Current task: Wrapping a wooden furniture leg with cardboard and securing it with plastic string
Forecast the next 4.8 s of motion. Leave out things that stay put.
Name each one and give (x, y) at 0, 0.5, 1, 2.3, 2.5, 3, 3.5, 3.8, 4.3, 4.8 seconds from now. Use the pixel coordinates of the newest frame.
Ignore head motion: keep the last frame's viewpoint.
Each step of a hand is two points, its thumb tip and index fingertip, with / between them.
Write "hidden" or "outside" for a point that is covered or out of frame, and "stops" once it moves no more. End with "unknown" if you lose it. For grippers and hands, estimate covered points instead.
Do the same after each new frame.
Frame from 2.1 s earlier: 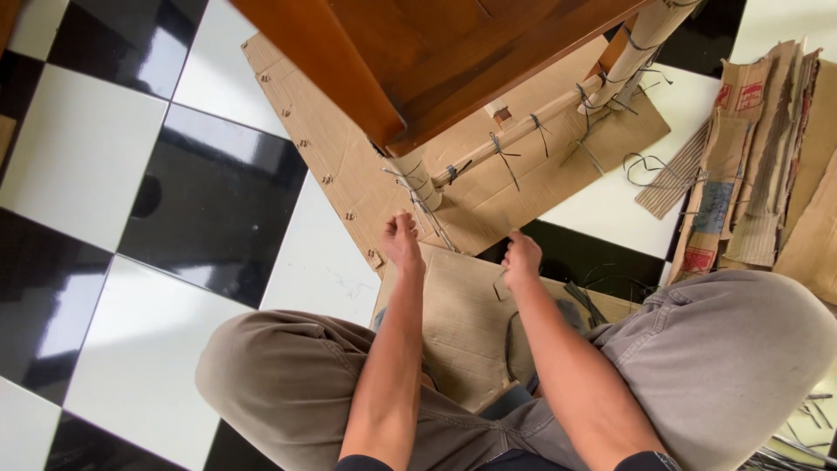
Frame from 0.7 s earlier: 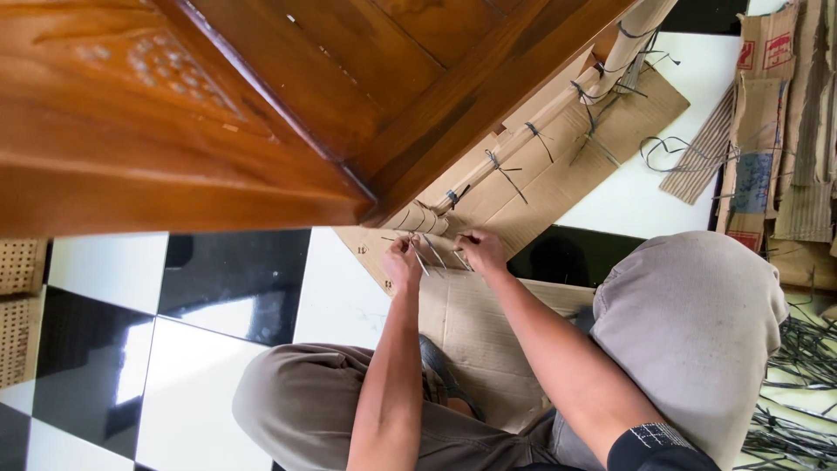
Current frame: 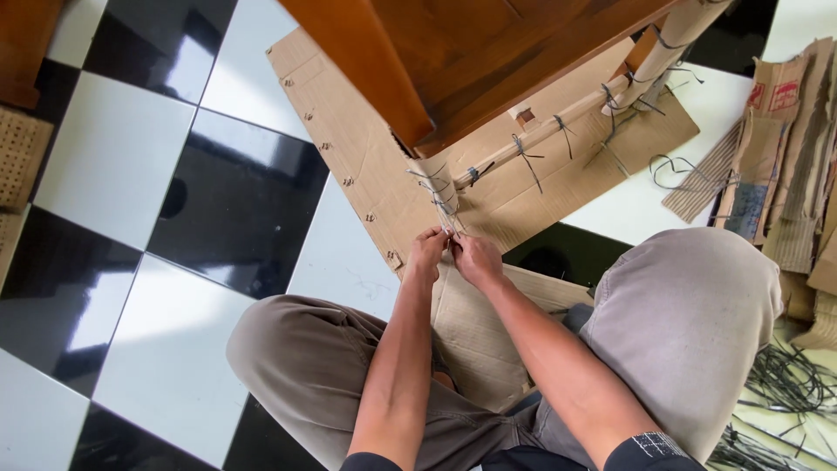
black plastic string: (449, 230) (451, 231) (453, 224) (442, 215) (442, 214) (440, 215) (442, 215) (438, 211) (434, 202) (437, 199)
small metal scissors: (452, 238) (455, 223) (465, 218) (463, 217) (466, 217) (468, 214) (461, 214) stops
left hand: (451, 229)/(451, 231) (448, 239)/(448, 238) (455, 238)/(455, 238) (433, 215)/(442, 214) (441, 216)/(443, 216) (441, 225)/(440, 213) (440, 222)/(438, 219) (426, 214)/(427, 218) (418, 202)/(420, 204) (418, 194)/(418, 197)
right hand: (455, 245)/(456, 246) (459, 240)/(457, 233) (447, 226)/(448, 217) (448, 224)/(446, 221) (447, 225)/(445, 223) (447, 223)/(442, 221) (453, 223)/(448, 217) (454, 220)/(459, 216) (463, 221)/(451, 214) (463, 223)/(452, 220)

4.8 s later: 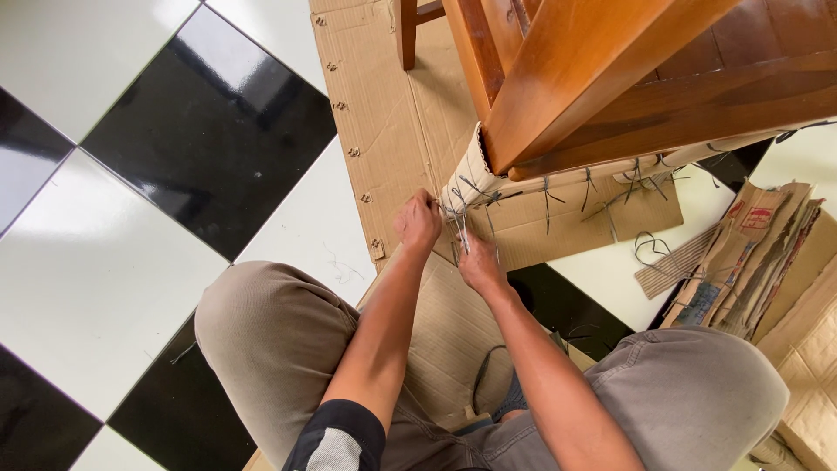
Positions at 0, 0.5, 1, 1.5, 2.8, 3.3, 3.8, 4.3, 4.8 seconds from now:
black plastic string: (450, 213) (454, 231) (455, 225) (453, 228) (454, 218) (452, 218) (450, 221) (451, 215) (451, 212)
left hand: (433, 202)/(431, 205) (448, 227)/(447, 228) (454, 237)/(453, 233) (451, 241)/(450, 229) (448, 219)/(449, 226) (447, 224)/(449, 225) (447, 228)/(447, 226) (438, 213)/(440, 212) (438, 206)/(441, 205)
right hand: (466, 246)/(457, 238) (460, 248)/(455, 244) (459, 226)/(463, 226) (458, 228)/(451, 221) (458, 224)/(461, 223) (456, 230)/(452, 224) (456, 230)/(450, 226) (460, 232)/(462, 229) (460, 241)/(458, 236)

